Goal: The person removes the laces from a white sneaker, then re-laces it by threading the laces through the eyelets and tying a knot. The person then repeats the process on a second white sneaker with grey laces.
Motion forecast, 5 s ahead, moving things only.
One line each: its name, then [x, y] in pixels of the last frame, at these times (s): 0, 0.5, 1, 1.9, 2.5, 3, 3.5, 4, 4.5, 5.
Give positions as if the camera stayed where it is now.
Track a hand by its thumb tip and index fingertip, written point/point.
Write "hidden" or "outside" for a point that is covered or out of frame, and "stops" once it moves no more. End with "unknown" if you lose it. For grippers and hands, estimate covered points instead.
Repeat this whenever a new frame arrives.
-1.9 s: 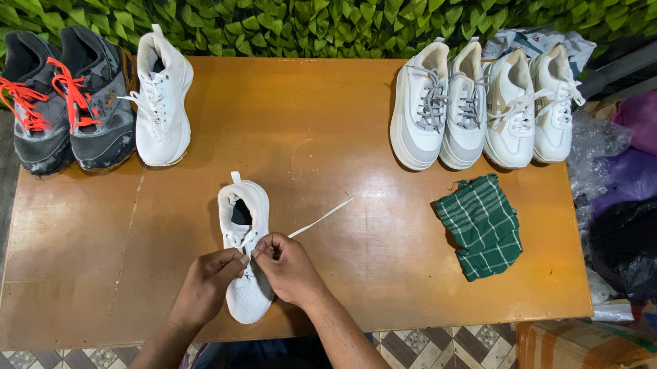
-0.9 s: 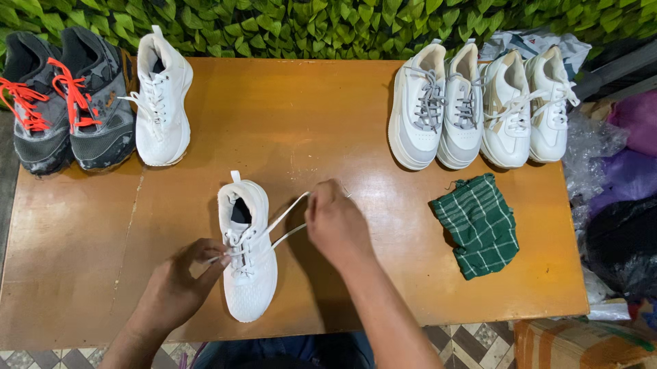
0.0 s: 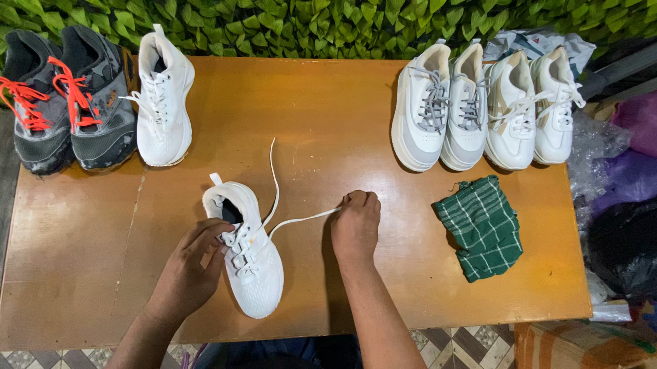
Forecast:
white knit sneaker: [246, 248] [245, 249] [227, 246] stops
white shoelace: [246, 245] [244, 246] [231, 244] [229, 239] [230, 239] [228, 237] [228, 237] [227, 240] [226, 242] [233, 251]
left hand: [223, 252]/[228, 227] [225, 252]/[230, 229] [212, 256]/[216, 240] [214, 255]/[216, 239] [216, 255]/[216, 238] [216, 257]/[218, 237] [215, 259]/[216, 237] [224, 263]/[219, 258] [223, 265]/[216, 257] [210, 261]/[203, 257]
right hand: [344, 197]/[351, 195] [342, 203]/[347, 205] [243, 258]/[240, 236] [234, 262]/[231, 255] [240, 269]/[231, 255] [236, 267]/[229, 255] [234, 271]/[231, 258] [237, 266]/[237, 254] [233, 262]/[229, 251] [240, 282]/[262, 246]

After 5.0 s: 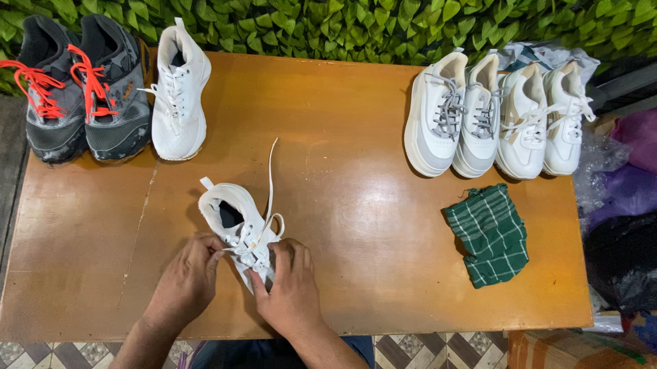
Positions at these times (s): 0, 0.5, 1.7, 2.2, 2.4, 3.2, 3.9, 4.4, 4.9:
white knit sneaker: [241, 239] [240, 241] [243, 221] stops
white shoelace: [245, 246] [244, 241] [240, 224] [241, 224] [242, 222] [243, 219] [242, 219] [243, 220] [235, 212]
left hand: [221, 255]/[214, 251] [74, 213]/[57, 208] [206, 237]/[206, 225] [212, 226]/[214, 232] [206, 223]/[212, 228] [209, 221]/[225, 226] [202, 227]/[190, 206] [225, 229]/[217, 219] [221, 216]/[227, 219]
right hand: [250, 277]/[274, 242] [246, 274]/[278, 243] [285, 219]/[279, 189] [259, 223]/[264, 208] [260, 221]/[270, 217] [258, 210]/[249, 209] [279, 217]/[283, 202] [266, 215]/[271, 214] [243, 224]/[249, 223]

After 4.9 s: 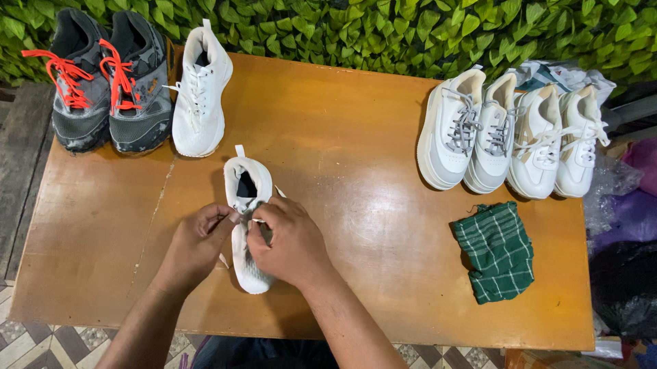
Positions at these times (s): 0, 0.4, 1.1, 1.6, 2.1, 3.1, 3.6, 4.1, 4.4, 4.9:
white shoelace: [247, 214] [244, 218] [243, 227] [242, 224] [243, 226] stops
left hand: [233, 217]/[238, 220] [227, 222]/[237, 225] [234, 237]/[237, 221] [235, 230]/[237, 226] [238, 231]/[234, 226] [231, 225]/[231, 224] [214, 226]/[215, 229] [208, 222]/[202, 224] [207, 222]/[201, 223] [219, 228]/[225, 226]
right hand: [255, 227]/[261, 226] [260, 217]/[255, 219] [248, 228]/[247, 224] [239, 240]/[244, 225] [246, 241]/[246, 231] [257, 230]/[265, 230] [284, 223]/[286, 229] [289, 223]/[291, 229] [290, 222]/[292, 229] [278, 230]/[284, 219]

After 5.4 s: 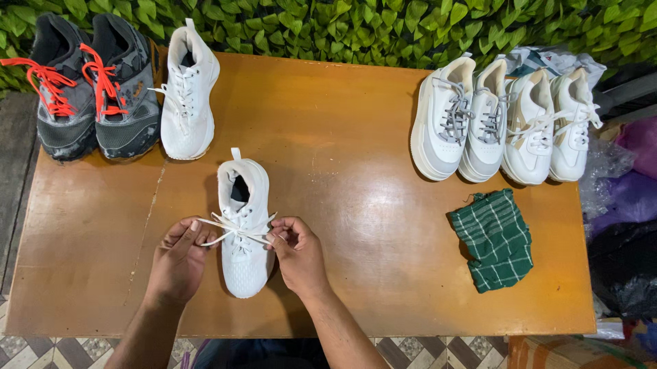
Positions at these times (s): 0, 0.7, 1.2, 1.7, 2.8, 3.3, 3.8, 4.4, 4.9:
white knit sneaker: [244, 228] [244, 228] [247, 215] [249, 123] [254, 100] stops
white shoelace: [239, 232] [243, 231] [253, 105] stops
left hand: [195, 223]/[201, 224] [203, 224]/[207, 218] [235, 279]/[220, 240] [233, 253]/[228, 223] [235, 262]/[226, 231] [273, 289]/[250, 254] [277, 298]/[252, 268] [319, 286]/[298, 253] [324, 284]/[300, 250]
right hand: [269, 235]/[270, 227] [278, 226]/[278, 220] [240, 287]/[269, 244] [238, 191]/[271, 157] [295, 246]/[308, 208] [388, 289]/[401, 254] [423, 284]/[440, 250] [425, 280]/[446, 244] [428, 279]/[448, 242]

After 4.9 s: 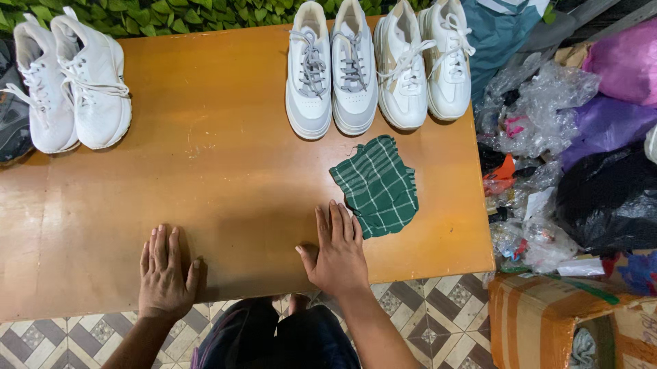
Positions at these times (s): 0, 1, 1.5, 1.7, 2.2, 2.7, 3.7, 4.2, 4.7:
white and grey sneaker: [309, 72] [309, 72] [309, 72] [309, 72] [309, 72] [309, 72] [303, 67] [302, 64] [196, 183]
grey shoelace: [312, 65] [312, 65] [312, 65] [312, 65] [312, 65] [312, 65] [312, 65] [304, 60] [192, 189]
left hand: [198, 261]/[171, 229] [198, 261]/[176, 228] [197, 259]/[177, 224] [202, 253]/[175, 222] [195, 235]/[170, 205] [194, 232]/[178, 202] [191, 229]/[175, 199] [184, 230]/[170, 199] [187, 234]/[171, 203]
right hand: [301, 246]/[322, 207] [300, 246]/[318, 211] [292, 234]/[307, 197] [293, 235]/[307, 198] [283, 219]/[300, 183] [283, 218]/[299, 184] [282, 126]/[330, 94] [278, 119]/[319, 95] [188, 238]/[221, 202]

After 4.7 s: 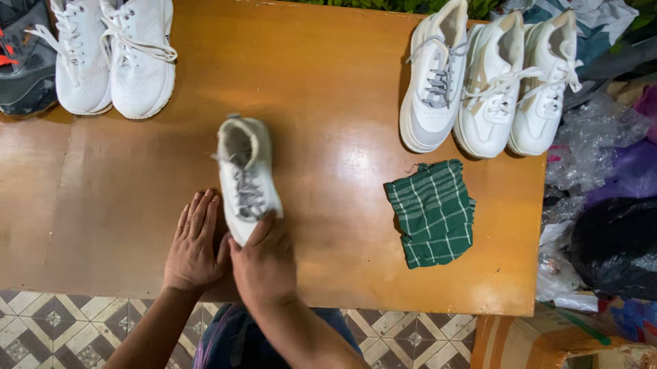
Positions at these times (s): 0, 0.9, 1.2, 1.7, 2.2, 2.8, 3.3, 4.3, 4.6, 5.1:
white and grey sneaker: [248, 182] [240, 192] [245, 192] [229, 194] [232, 195] [232, 195] [231, 196] [231, 198] [228, 196] [237, 200]
grey shoelace: [247, 192] [239, 194] [247, 192] [228, 190] [232, 193] [232, 191] [228, 178] [225, 185] [221, 185] [234, 185]
left hand: [228, 233]/[214, 196] [224, 244]/[209, 198] [223, 240]/[215, 200] [198, 168]/[196, 159] [191, 142]/[185, 137] [179, 154]/[167, 125] [222, 186]/[221, 174] [216, 187]/[215, 182] [188, 190]/[192, 193] [122, 148]/[132, 161]
right hand: [232, 239]/[276, 208] [222, 255]/[262, 222] [230, 257]/[275, 217] [227, 243]/[259, 220] [248, 258]/[253, 254] [285, 248]/[287, 238] [234, 184]/[240, 178] [236, 193]/[233, 178] [237, 197]/[235, 183] [289, 179]/[272, 182]

